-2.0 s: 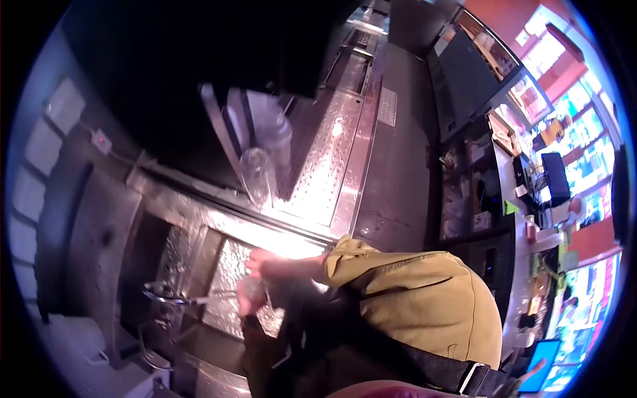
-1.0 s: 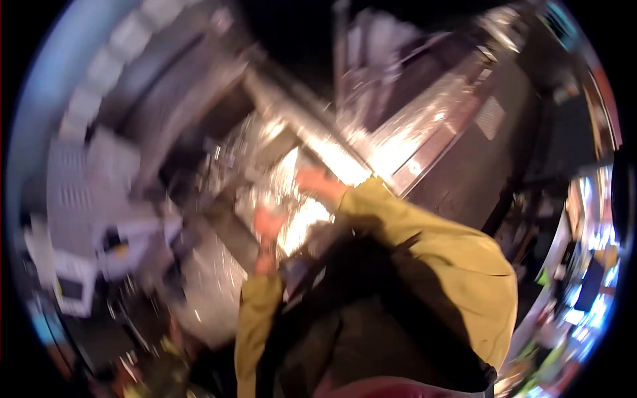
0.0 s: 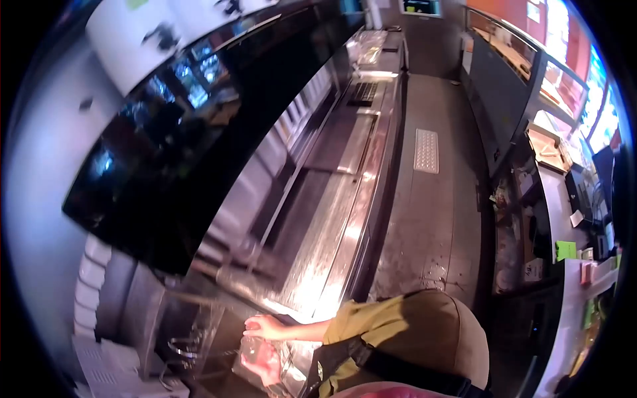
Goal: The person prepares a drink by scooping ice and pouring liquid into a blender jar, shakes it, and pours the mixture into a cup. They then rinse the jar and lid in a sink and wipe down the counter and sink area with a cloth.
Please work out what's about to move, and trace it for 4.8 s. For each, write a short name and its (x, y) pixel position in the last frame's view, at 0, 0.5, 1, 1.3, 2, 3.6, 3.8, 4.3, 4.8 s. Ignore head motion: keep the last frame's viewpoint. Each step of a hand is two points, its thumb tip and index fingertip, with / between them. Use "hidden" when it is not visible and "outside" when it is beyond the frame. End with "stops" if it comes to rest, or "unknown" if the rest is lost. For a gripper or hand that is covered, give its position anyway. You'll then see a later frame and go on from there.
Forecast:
dark gray cleaning cloth: outside outside outside outside outside outside outside outside (280, 335)
clear domed shaker lid: (255, 350) (282, 280) (272, 260) (229, 260) (223, 273) stops
left hand: (244, 350)/(254, 340) (278, 281)/(290, 273) (296, 314)/(281, 324) (303, 357)/(295, 359) outside outside outside outside outside
right hand: (242, 333)/(244, 323) (288, 285)/(285, 263) (279, 278)/(267, 234) (231, 276)/(215, 244) (203, 325)/(209, 327) outside outside outside (287, 343)/(276, 333)

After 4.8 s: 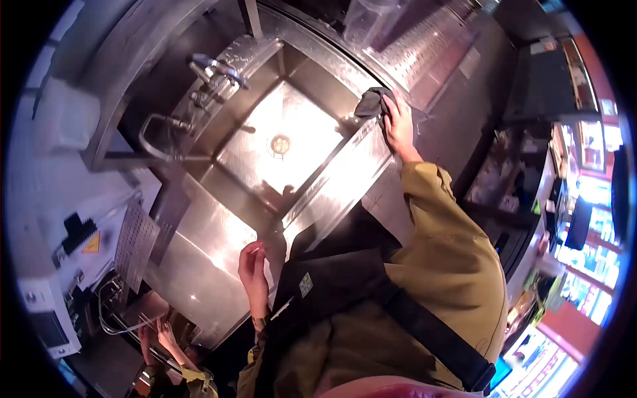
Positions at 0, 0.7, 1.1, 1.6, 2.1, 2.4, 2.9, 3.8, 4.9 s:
dark gray cleaning cloth: (374, 102) (222, 53) (269, 107) (290, 130) (279, 142) (279, 150) (297, 127) outside (160, 26)
white plastic measuring jug: (66, 117) (66, 117) (66, 117) (66, 117) (66, 117) (66, 117) (66, 117) (66, 117) (52, 117)
left hand: (261, 251)/(260, 241) (278, 185)/(272, 179) (247, 113)/(264, 101) (286, 118)/(276, 108) (284, 125)/(271, 117) (269, 124)/(268, 135) (293, 119)/(281, 125) (136, 72)/(111, 73) (42, 119)/(57, 125)
right hand: (382, 114)/(382, 94) (209, 48)/(204, 45) (266, 92)/(262, 82) (293, 130)/(281, 145) (285, 165)/(269, 165) (278, 173)/(268, 171) (308, 142)/(295, 125) outside (135, 0)/outside

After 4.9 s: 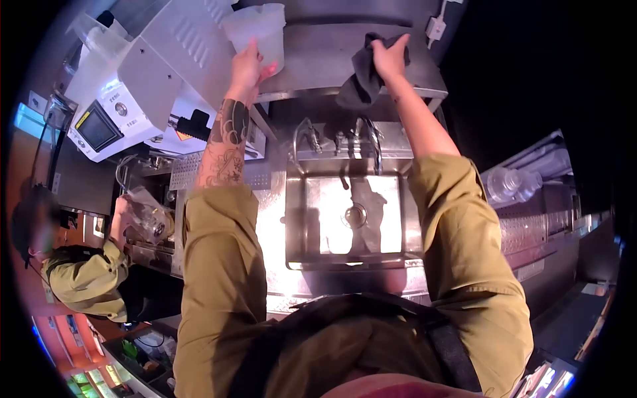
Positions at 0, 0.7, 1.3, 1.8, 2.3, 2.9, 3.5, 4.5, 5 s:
dark gray cleaning cloth: (368, 72) (307, 91) (357, 90) (396, 124) (297, 140) (263, 178) (219, 206) (409, 311) (364, 223)
left hand: (255, 35)/(260, 54) (238, 53)/(246, 67) (254, 48)/(261, 60) (264, 71)/(257, 68) (268, 149)/(276, 143) (266, 206)/(262, 193) (233, 199)/(217, 193) (413, 304)/(412, 294) (370, 217)/(363, 222)
right hand: (374, 41)/(406, 34) (318, 108)/(298, 101) (359, 86)/(348, 73) (384, 138)/(388, 121) (354, 98)/(354, 92) (390, 230)/(380, 226) (332, 293)/(327, 288) (410, 330)/(398, 324) (362, 240)/(357, 233)

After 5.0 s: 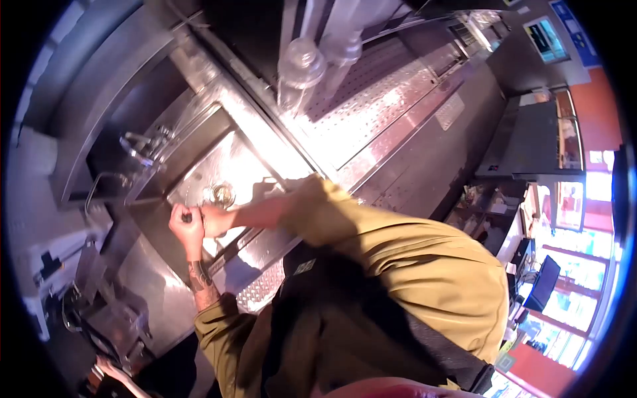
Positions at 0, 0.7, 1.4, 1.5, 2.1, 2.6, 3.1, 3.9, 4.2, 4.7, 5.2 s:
dark gray cleaning cloth: (191, 217) (323, 163) (485, 71) (493, 73) (483, 53) (465, 72) (413, 101) (372, 100) (343, 143) (254, 201) (216, 215)
left hand: (191, 207)/(189, 217) (344, 164)/(335, 157) (500, 71)/(497, 59) (502, 67)/(500, 61) (493, 62)/(491, 56) (480, 90)/(478, 87) (434, 106)/(431, 98) (396, 128)/(379, 118) (355, 173)/(339, 164) (250, 203)/(252, 197) (221, 218)/(190, 207)
right hand: (198, 234)/(195, 228) (380, 152)/(363, 138) (517, 67)/(519, 62) (521, 67)/(522, 64) (482, 48)/(485, 44) (481, 77)/(475, 61) (424, 103)/(428, 82) (371, 81)/(358, 60) (348, 143)/(332, 116) (252, 208)/(245, 205) (248, 228)/(234, 228)

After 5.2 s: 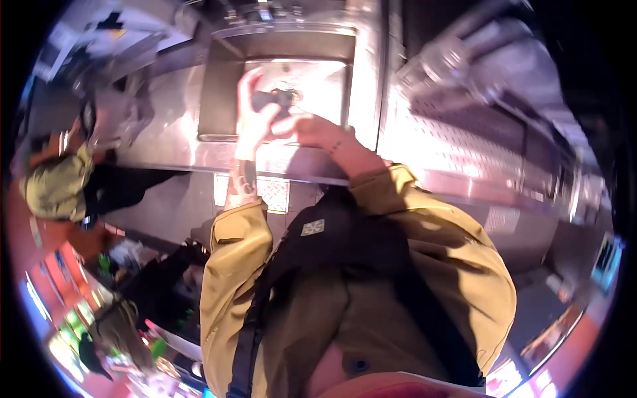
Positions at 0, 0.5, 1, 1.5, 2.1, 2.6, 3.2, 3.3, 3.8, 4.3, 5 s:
dark gray cleaning cloth: (271, 104) (275, 78) (284, 93) (273, 92) (139, 113) stops
clear blender jar with black lid: (111, 114) (111, 114) (111, 114) (111, 114) (106, 117) (90, 105) hidden outside hidden hidden hidden
clear blender jar with black lid: hidden hidden hidden hidden (84, 149) (84, 149) (84, 149) (84, 149) (84, 149) (84, 149) (110, 126)
left hand: (274, 105)/(260, 75) (267, 63)/(256, 60) (282, 72)/(278, 75) (270, 86)/(263, 86) (96, 139)/(98, 143) (86, 137)/(80, 145) unknown
right hand: (286, 133)/(275, 123) (265, 97)/(261, 78) (269, 105)/(265, 95) (262, 110)/(261, 101) (91, 128)/(83, 114) (78, 136)/(69, 128) outside (307, 27)/(319, 14) (190, 93)/(191, 90) (80, 138)/(77, 127) (92, 159)/(87, 153)

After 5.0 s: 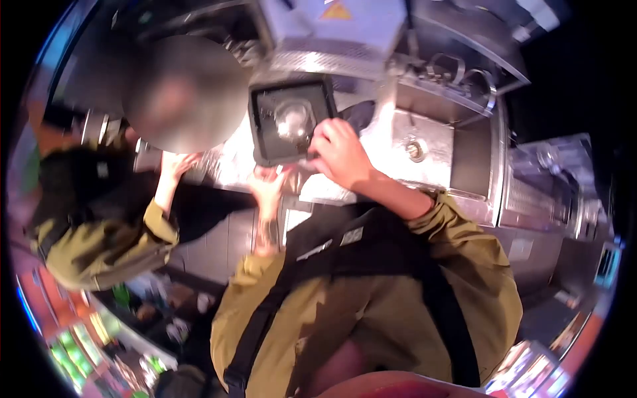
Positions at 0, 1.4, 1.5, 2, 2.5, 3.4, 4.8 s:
dark gray cleaning cloth: (356, 115) (356, 115) (356, 115) (356, 115) (344, 134) (363, 106) (162, 118)
clear blender jar with black lid: (294, 124) (565, 112) (581, 94) (543, 27) hidden hidden hidden
left hand: (285, 171)/(273, 159) (568, 125)/(563, 113) (574, 98)/(570, 91) (540, 46)/(526, 29) (335, 230)/(334, 229) (213, 186)/(214, 180) (164, 115)/(172, 108)
right hand: (313, 163)/(316, 151) (596, 139)/(596, 129) unknown

